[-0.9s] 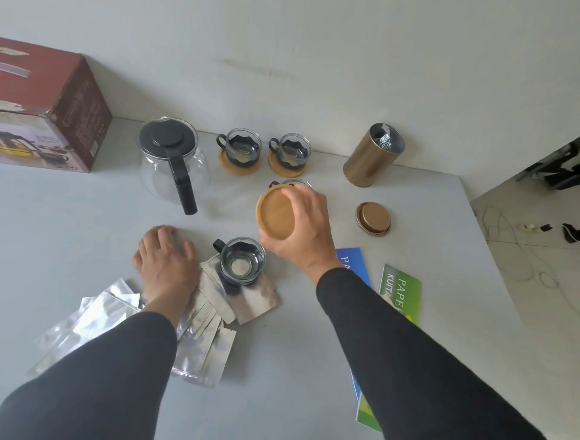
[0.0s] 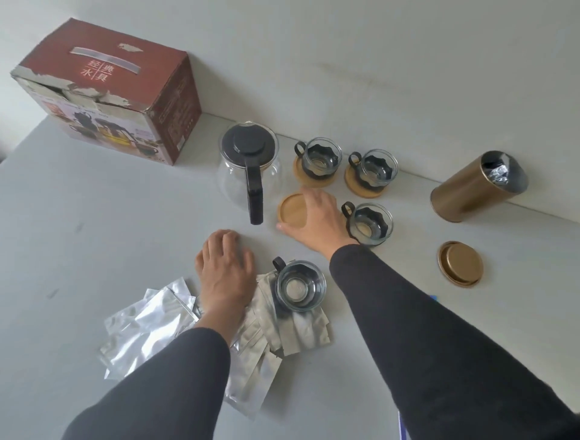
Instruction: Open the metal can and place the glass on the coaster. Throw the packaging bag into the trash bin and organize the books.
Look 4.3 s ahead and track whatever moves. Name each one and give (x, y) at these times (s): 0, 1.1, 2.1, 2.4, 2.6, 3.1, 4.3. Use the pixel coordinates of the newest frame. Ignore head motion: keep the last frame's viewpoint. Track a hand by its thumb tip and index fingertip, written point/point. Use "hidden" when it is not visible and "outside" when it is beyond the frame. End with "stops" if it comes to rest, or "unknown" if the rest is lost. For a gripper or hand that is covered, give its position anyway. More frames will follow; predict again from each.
round wooden coaster: (295, 211) (302, 220) stops
glass cup with black handle: (300, 286) (319, 203) (307, 206) stops
bunch of silver foil bags: (240, 331) (240, 331) (240, 331) (233, 331) (218, 338) (223, 349) (314, 423)
left hand: (243, 250)/(235, 237) (250, 252)/(241, 238) (258, 249)/(246, 239) (163, 274)/(150, 268) (161, 315)/(130, 303) (223, 348)/(189, 328) (309, 402)/(309, 364)
right hand: (279, 223)/(301, 187) (298, 223)/(319, 177) (305, 242)/(316, 226) (288, 303)/(324, 273) (259, 331)/(298, 290) (246, 324)/(246, 328) (323, 401)/(341, 360)

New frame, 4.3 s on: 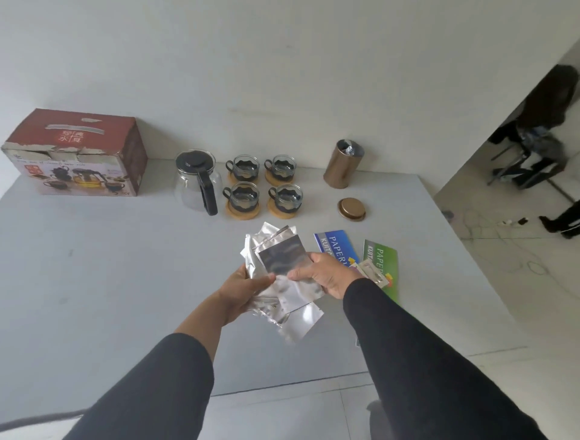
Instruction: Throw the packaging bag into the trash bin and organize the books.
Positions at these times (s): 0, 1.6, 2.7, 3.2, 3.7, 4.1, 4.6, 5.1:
bunch of silver foil bags: (281, 277) (478, 435) outside hidden hidden hidden hidden hidden
blue receipt book: (337, 249) (337, 249) (337, 249) (337, 249) (338, 245) (341, 247) (340, 285) (343, 293)
green receipt book: (382, 268) (382, 268) (382, 268) (382, 268) (366, 292) (363, 290) (353, 285) (354, 295)
small pink and white packets: (372, 274) (372, 274) (372, 274) (372, 274) (361, 267) (360, 267) (355, 262) (360, 271)
left hand: (278, 282)/(273, 271) (456, 409)/(442, 417) (427, 271)/(406, 275) (352, 268)/(332, 269) (346, 257)/(334, 255) (349, 260)/(334, 254) (346, 263)/(326, 255) (355, 273)/(340, 275)
right hand: (285, 276)/(291, 261) outside/(483, 438) (480, 288)/(474, 286) (403, 279)/(412, 279) (378, 256)/(381, 247) (379, 255)/(384, 257) (361, 245)/(357, 244) (358, 265)/(362, 269)

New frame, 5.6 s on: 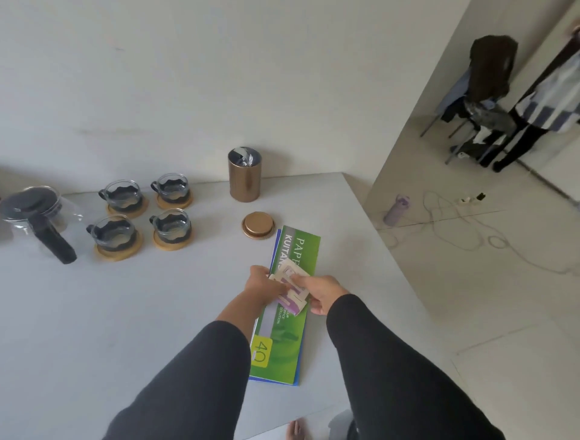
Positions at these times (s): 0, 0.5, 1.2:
blue receipt book: (270, 304) (301, 255) (300, 226)
green receipt book: (285, 308) (330, 213) (327, 173)
small pink and white packets: (293, 285) (317, 219) (306, 189)
left hand: (289, 288)/(268, 274) (312, 222)/(294, 221) (293, 191)/(283, 197)
right hand: (291, 277)/(302, 287) (317, 216)/(319, 224) (307, 183)/(309, 192)

